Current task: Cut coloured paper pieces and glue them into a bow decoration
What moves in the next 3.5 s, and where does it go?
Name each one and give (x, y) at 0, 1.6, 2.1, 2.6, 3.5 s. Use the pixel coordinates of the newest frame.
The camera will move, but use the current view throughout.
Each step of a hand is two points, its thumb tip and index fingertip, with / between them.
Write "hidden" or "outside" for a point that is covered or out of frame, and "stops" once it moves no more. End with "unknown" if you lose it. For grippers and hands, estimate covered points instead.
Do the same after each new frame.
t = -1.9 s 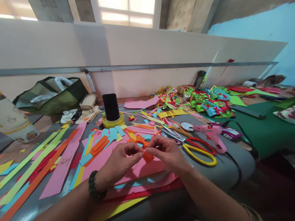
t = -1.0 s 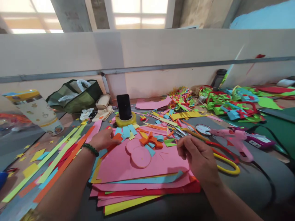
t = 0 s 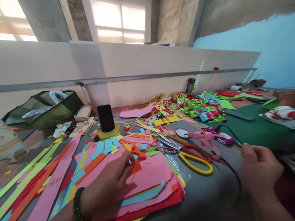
pink hot glue gun: (206, 140) (157, 172) (180, 169) (208, 138) (202, 142)
orange paper piece: (135, 167) (135, 178) (133, 174) (130, 159) (139, 163)
left hand: (132, 165)/(135, 167) (132, 168)/(134, 166) (132, 164)/(134, 161) (132, 155)/(132, 155) (138, 165)/(134, 167)
right hand: (243, 144)/(244, 149) (160, 183)/(172, 191) (177, 180)/(185, 184) (197, 139)/(212, 151) (143, 169)/(144, 172)

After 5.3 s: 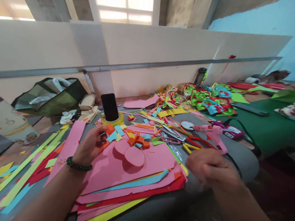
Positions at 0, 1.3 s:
left hand: (108, 128)/(105, 129) (122, 137)/(120, 139)
right hand: (198, 164)/(201, 182) (190, 147)/(186, 154)

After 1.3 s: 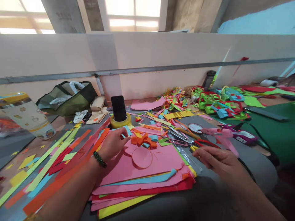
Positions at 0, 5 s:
left hand: (130, 137)/(129, 138) (144, 146)/(142, 145)
right hand: (199, 148)/(194, 155) (210, 137)/(219, 144)

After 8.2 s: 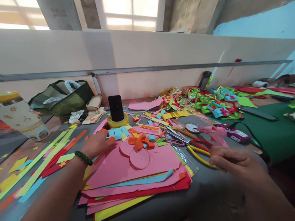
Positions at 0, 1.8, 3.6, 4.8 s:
orange paper piece: (111, 141) (142, 161) (140, 155) (149, 149)
left hand: (116, 141)/(109, 139) (138, 162)/(137, 162) (142, 147)/(140, 151) (148, 152)/(145, 154)

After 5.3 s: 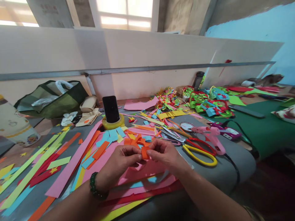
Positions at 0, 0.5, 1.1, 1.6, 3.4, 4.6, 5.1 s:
orange paper piece: (145, 153) (143, 155) (133, 148) stops
flat orange paper pieces: (101, 150) (101, 150) (101, 150) (101, 150) (101, 150) (95, 143) (95, 155)
left hand: (146, 156)/(145, 158) (143, 154)/(142, 155) (129, 143)/(128, 143) (125, 135)/(124, 131) (108, 141)/(99, 142) (100, 143)/(101, 144) (111, 138)/(106, 137)
right hand: (145, 151)/(151, 152) (145, 155)/(149, 150) (162, 148)/(155, 136) (191, 193)/(194, 193) (191, 157)/(190, 149) (149, 142)/(149, 143) (149, 140)/(149, 142)

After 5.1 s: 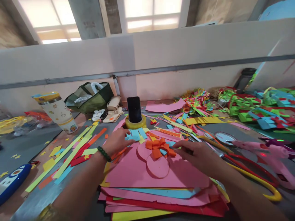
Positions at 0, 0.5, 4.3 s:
pink hot glue gun: (271, 155) (271, 155) (228, 180)
light blue paper piece: (135, 135) (134, 136) (175, 174)
left hand: (134, 140)/(129, 138) (136, 143)/(132, 139) (170, 178)/(172, 189)
right hand: (175, 149)/(173, 151) (176, 148)/(175, 151) (219, 192)/(245, 213)

